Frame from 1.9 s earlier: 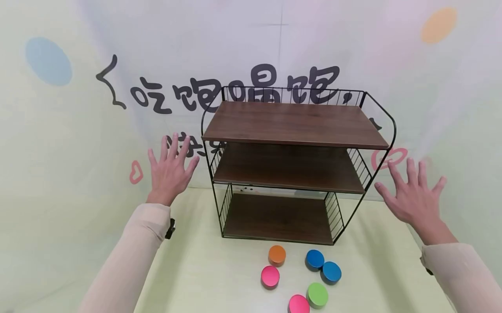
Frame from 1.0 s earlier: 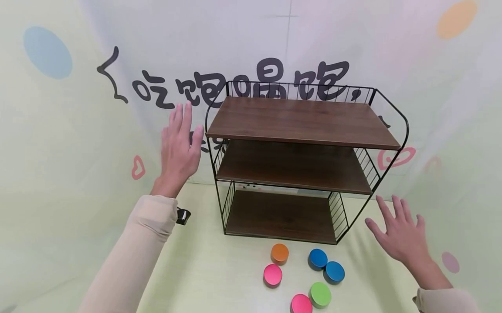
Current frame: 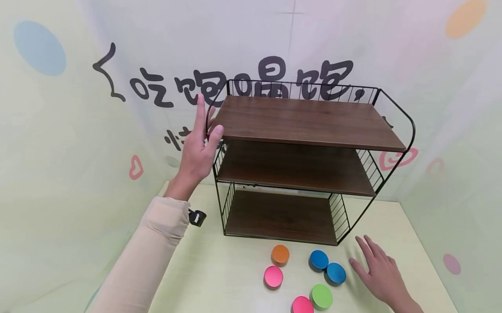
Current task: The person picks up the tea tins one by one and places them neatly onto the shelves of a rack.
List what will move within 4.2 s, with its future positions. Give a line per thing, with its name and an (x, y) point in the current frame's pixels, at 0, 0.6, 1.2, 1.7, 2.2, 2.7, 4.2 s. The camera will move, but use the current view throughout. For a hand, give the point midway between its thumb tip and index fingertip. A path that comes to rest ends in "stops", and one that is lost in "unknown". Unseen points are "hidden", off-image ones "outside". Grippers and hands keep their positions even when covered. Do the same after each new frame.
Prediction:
blue round tea tin: (336, 274) (336, 274) (336, 274) (335, 274) (336, 273) (339, 269) (341, 239)
left hand: (205, 111) (208, 112) (212, 115) stops
right hand: (346, 248) (332, 263) (328, 273) (327, 273) (328, 272) (332, 269) (333, 241)

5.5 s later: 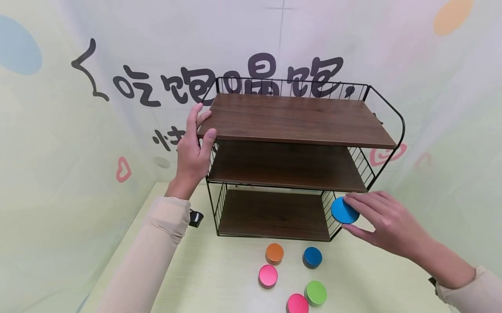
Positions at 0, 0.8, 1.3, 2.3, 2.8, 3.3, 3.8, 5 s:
blue round tea tin: (345, 210) (363, 181) (373, 158) (388, 125) stops
right hand: (336, 213) (356, 186) (367, 164) (381, 128) (381, 126) (379, 123) (383, 121) (386, 180)

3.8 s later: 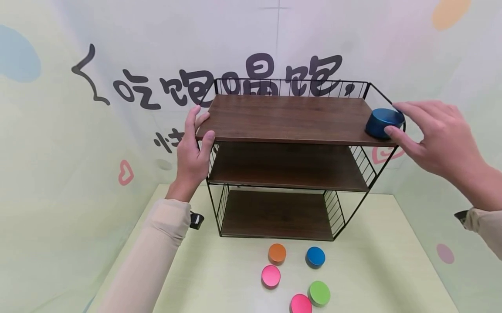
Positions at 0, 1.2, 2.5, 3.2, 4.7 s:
right hand: (382, 118) (387, 178) (341, 231) (319, 262) (305, 293)

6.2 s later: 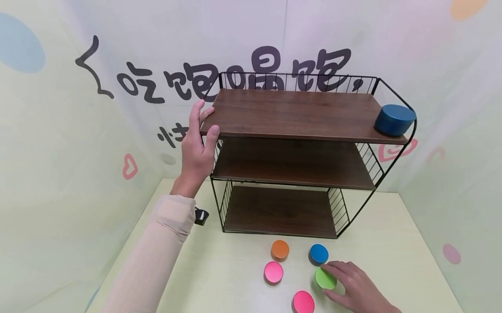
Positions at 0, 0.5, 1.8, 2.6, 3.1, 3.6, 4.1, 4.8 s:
green round tea tin: (325, 278) (328, 272) (340, 234) (354, 203) (359, 182) (368, 155) (364, 135) (363, 117)
right hand: (314, 278) (315, 272) (329, 235) (343, 206) (350, 184) (359, 157) (357, 137) (355, 116)

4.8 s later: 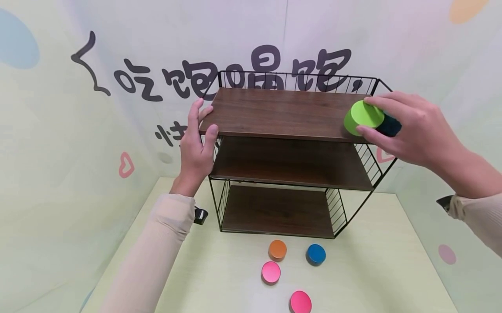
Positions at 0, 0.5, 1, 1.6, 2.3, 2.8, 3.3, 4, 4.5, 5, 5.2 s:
right hand: (356, 117) (351, 116) (350, 117) (378, 115) (409, 142) (396, 168) (378, 191) (360, 210) (342, 220) (327, 230) (321, 232)

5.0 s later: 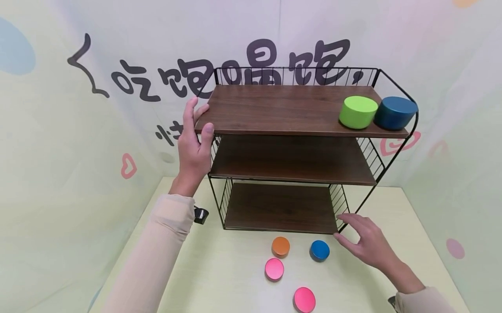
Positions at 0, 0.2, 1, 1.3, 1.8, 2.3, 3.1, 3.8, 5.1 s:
blue round tea tin: (319, 250) (319, 250) (319, 250) (319, 250) (319, 251) (318, 251) (314, 246) (312, 242) (318, 229)
right hand: (329, 227) (323, 229) (310, 242) (309, 247) (308, 251) (307, 252) (304, 247) (301, 244) (308, 231)

